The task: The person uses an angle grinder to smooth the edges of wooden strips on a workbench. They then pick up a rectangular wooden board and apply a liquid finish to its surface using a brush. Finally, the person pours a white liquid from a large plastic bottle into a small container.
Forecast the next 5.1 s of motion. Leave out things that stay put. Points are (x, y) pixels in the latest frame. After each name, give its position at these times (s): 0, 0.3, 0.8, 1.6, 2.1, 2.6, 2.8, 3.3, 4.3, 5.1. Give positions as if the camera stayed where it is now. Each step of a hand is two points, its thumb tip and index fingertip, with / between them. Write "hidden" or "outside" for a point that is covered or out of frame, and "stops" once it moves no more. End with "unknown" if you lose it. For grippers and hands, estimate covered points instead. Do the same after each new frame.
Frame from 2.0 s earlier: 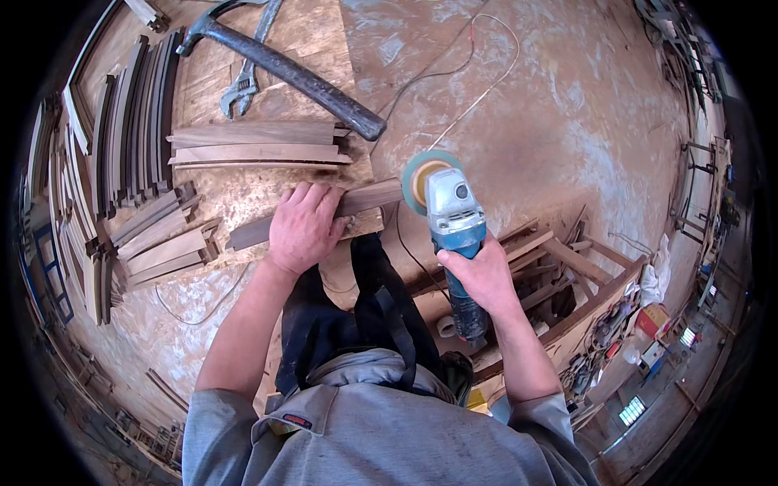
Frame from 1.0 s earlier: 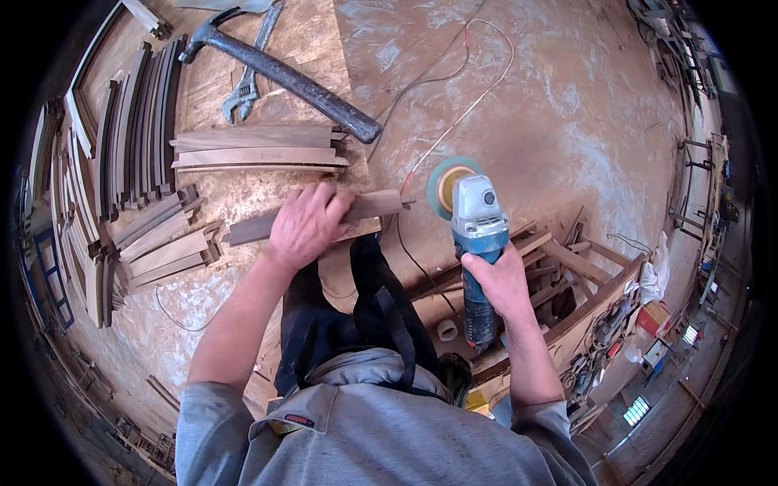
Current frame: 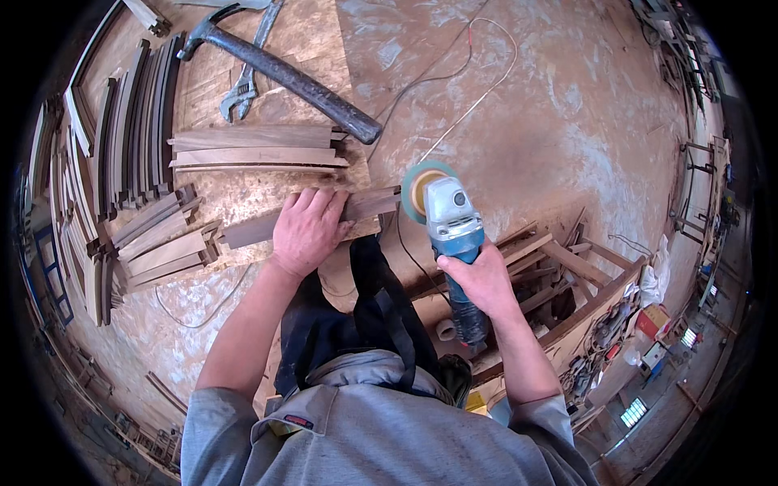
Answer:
blue angle grinder: (456, 242) (452, 243) (451, 244) (501, 260) (510, 225) (539, 160) (571, 98) outside outside outside
dark wooden strip: (314, 215) (312, 217) (311, 217) (312, 212) (255, 315) (215, 334) (203, 333) (249, 361) (274, 401) (156, 379)
left hand: (347, 224)/(345, 193) (347, 225)/(346, 192) (347, 226)/(345, 194) (351, 218)/(350, 200) (278, 314)/(258, 290) (225, 334)/(206, 315) (214, 337)/(196, 319) (258, 374)/(239, 363) (284, 408)/(263, 400) (164, 379)/(145, 367)
right hand: (442, 261)/(456, 241) (436, 263)/(454, 243) (436, 263)/(452, 242) (519, 238)/(503, 237) (527, 180)/(513, 184) (572, 108)/(534, 131) (620, 71)/(549, 71) outside/(428, 3) outside outside

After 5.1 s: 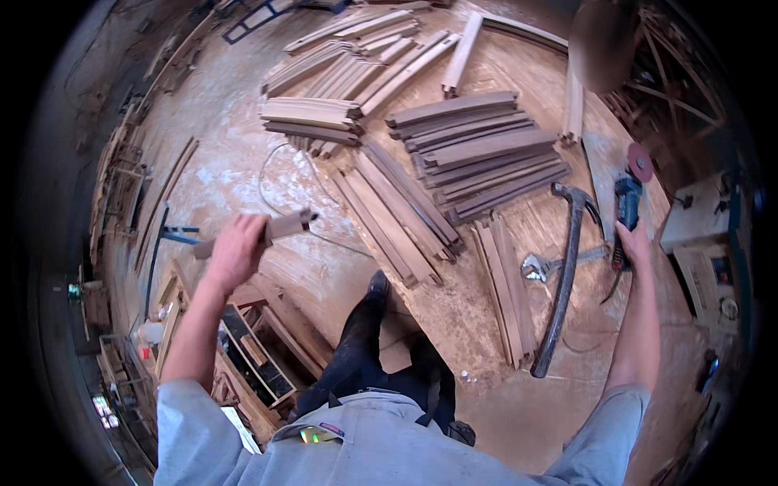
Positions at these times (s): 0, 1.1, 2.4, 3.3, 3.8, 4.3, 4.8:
dark wooden strip: (257, 233) (339, 97) (329, 94) stops
bundle of wooden strips: (395, 213) (395, 213) (395, 213) (395, 213) (395, 213) (398, 222) (397, 230)
left hand: (260, 244)/(266, 219) (337, 94)/(345, 90) (377, 243)/(413, 213) (292, 287)/(292, 271) (337, 248)/(343, 240) (391, 248)/(390, 262) (389, 248)/(396, 259)
right hand: (618, 223)/(633, 221) (528, 354)/(560, 357) (489, 331)/(527, 322) (459, 268)/(485, 243) (432, 248)/(453, 220) (416, 254)/(445, 228) (405, 245)/(427, 242)

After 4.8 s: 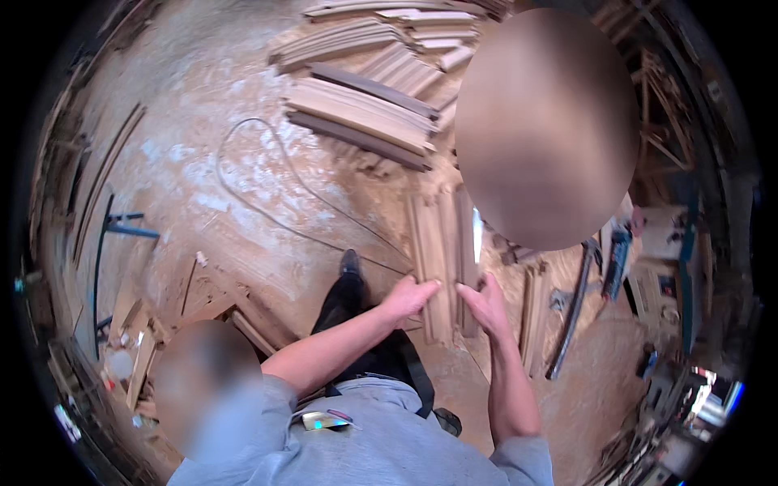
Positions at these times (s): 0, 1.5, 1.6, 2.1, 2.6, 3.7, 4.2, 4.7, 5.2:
bundle of wooden strips: (445, 265) (161, 101) (148, 97) (111, 104) (86, 113) (59, 130) (57, 119) (58, 110) (60, 108)
left hand: (438, 283)/(436, 289) (145, 123)/(153, 113) (136, 116)/(141, 109) (111, 107)/(114, 109) (86, 115)/(89, 115) (60, 129)/(61, 130) (57, 120)/(58, 121) (58, 111)/(56, 116) (59, 108)/(60, 111)
right hand: (462, 285)/(474, 278) (167, 105)/(175, 93) (151, 100)/(158, 90) (108, 99)/(116, 90) (82, 110)/(89, 103) (58, 125)/(62, 121) (57, 114)/(58, 116) (59, 104)/(60, 107) (59, 104)/(61, 105)

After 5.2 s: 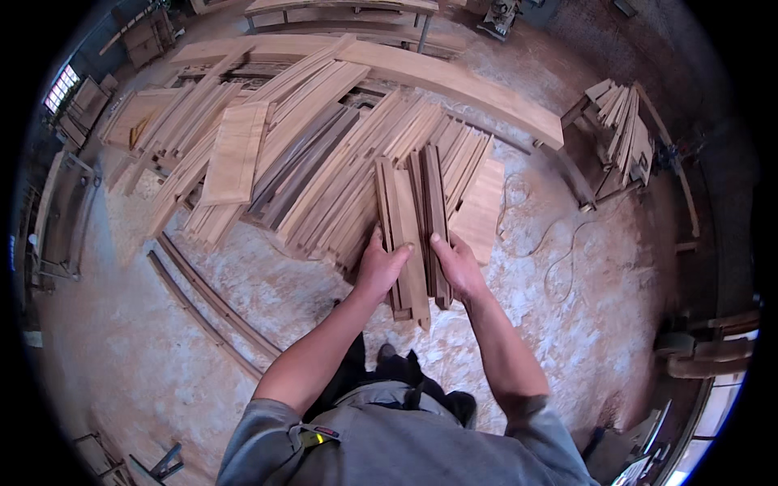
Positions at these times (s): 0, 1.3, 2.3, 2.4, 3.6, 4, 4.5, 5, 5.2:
rectangular wooden board: (236, 152) (231, 152) (226, 169) (218, 182) (119, 449) (101, 457) hidden hidden hidden
rectangular wooden board: hidden hidden hidden hidden (96, 426) (91, 443) hidden hidden hidden
left hand: (410, 244)/(398, 227) (217, 192)/(201, 194) (203, 192)/(211, 185) (197, 210)/(205, 200) (127, 458)/(127, 456) (105, 461)/(107, 461) (91, 451)/(96, 452) unknown
right hand: (435, 233)/(427, 232) (478, 233)/(478, 224) (271, 148)/(272, 158) (261, 152)/(258, 166) (104, 426)/(109, 432) (96, 436)/(100, 439) (78, 426)/(83, 429) unknown

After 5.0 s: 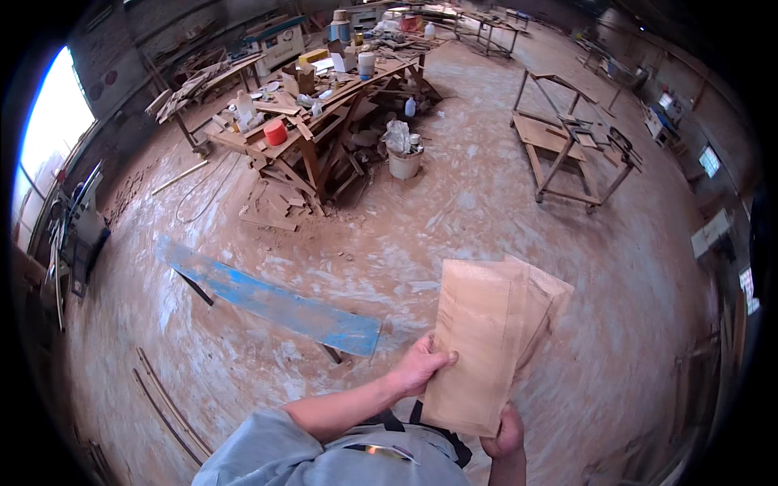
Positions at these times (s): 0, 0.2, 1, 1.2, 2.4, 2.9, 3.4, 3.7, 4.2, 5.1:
rectangular wooden board: (474, 346) (479, 299) (390, 145) (384, 127) (352, 105) (369, 101) (342, 104) (333, 112) (332, 110) (369, 76)
rectangular wooden board: (539, 313) (533, 256) (398, 122) (388, 108) (345, 93) (353, 88) (329, 93) (321, 101) (322, 98) (342, 74)
white plastic cup: (366, 62) (366, 62) (366, 62) (366, 62) (362, 65) (383, 53) stops
dark-handled brush: hidden hidden hidden hidden hidden (368, 64) (368, 64) (367, 65) (367, 62) (369, 42)
left hand: (455, 356)/(456, 336) (470, 308)/(462, 291) (387, 148)/(377, 146) (382, 130)/(370, 130) (355, 102)/(344, 109) (375, 97)/(365, 105) (342, 102)/(335, 108) (332, 111)/(328, 116) (331, 109)/(326, 113) (368, 75)/(362, 80)
right hand: (505, 404)/(486, 389) (519, 348)/(500, 341) (501, 196)/(501, 201) (489, 160)/(490, 165) (365, 64)/(358, 56) (381, 48)/(380, 40) (381, 50)/(380, 51) (368, 63)/(368, 68) (367, 64)/(368, 66) (375, 39)/(373, 43)

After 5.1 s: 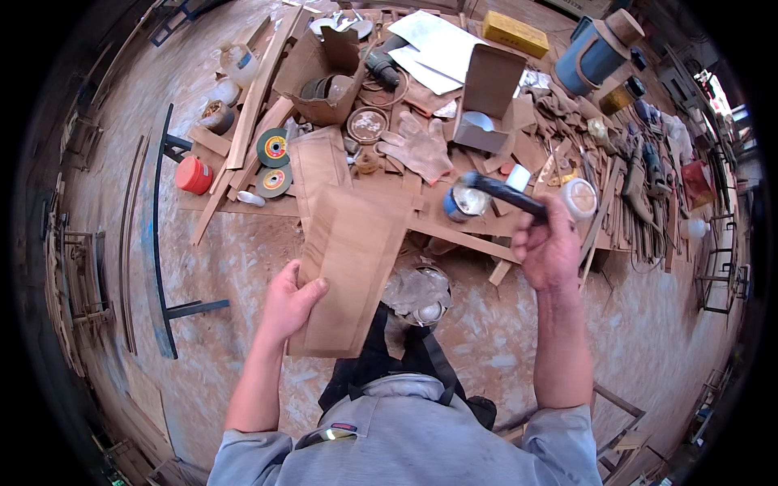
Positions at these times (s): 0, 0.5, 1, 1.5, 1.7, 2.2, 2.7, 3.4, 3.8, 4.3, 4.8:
rectangular wooden board: (346, 273) (392, 317) (400, 327) (390, 323) (374, 318) (367, 319) (366, 322) (376, 333) (375, 320) (336, 306) (330, 311)
dark-handled brush: (508, 196) (476, 274) (487, 287) (489, 288) (514, 281) (494, 301) (482, 313) (463, 313) (478, 310) (479, 328) (464, 341)
left hand: (324, 282)/(322, 263) (374, 326)/(364, 314) (382, 336)/(373, 320) (371, 332)/(366, 313) (350, 327)/(346, 304) (341, 326)/(336, 301) (338, 328)/(334, 300) (360, 345)/(345, 332) (349, 346)/(339, 330) (329, 333)/(342, 308) (328, 330)/(337, 311)
right hand: (552, 199)/(533, 199) (470, 292)/(477, 273) (479, 303)/(486, 285) (485, 301)/(492, 284) (505, 296)/(510, 282) (485, 315)/(492, 300) (477, 329)/(484, 313) (456, 329)/(467, 311) (468, 327)/(478, 310) (471, 340)/(477, 322) (460, 351)/(466, 336)

